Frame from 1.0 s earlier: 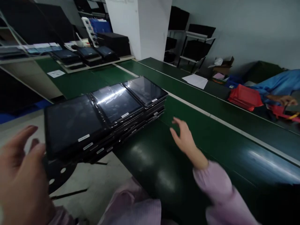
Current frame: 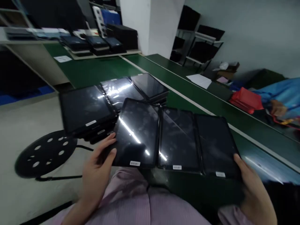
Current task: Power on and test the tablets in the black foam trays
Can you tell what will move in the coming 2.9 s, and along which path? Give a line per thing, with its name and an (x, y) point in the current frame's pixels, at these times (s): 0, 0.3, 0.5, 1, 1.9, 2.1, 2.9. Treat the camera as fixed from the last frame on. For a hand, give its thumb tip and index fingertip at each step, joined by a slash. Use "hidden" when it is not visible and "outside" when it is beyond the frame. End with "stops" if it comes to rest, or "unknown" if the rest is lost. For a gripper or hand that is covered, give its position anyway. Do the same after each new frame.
black foam tray holding three tablets: (177, 140) (189, 167) (188, 166) (184, 166) stops
left hand: (116, 146)/(115, 141) (155, 144)/(156, 142) (154, 143)/(153, 137) (182, 132)/(181, 126) (181, 137)/(179, 129) (167, 129)/(165, 122) (150, 132)/(149, 129)
right hand: (232, 150)/(223, 154) (241, 210)/(232, 210) (231, 204)/(235, 205) (232, 180)/(236, 179) (198, 166)/(201, 162) (199, 161)/(201, 157) (246, 196)/(242, 192)

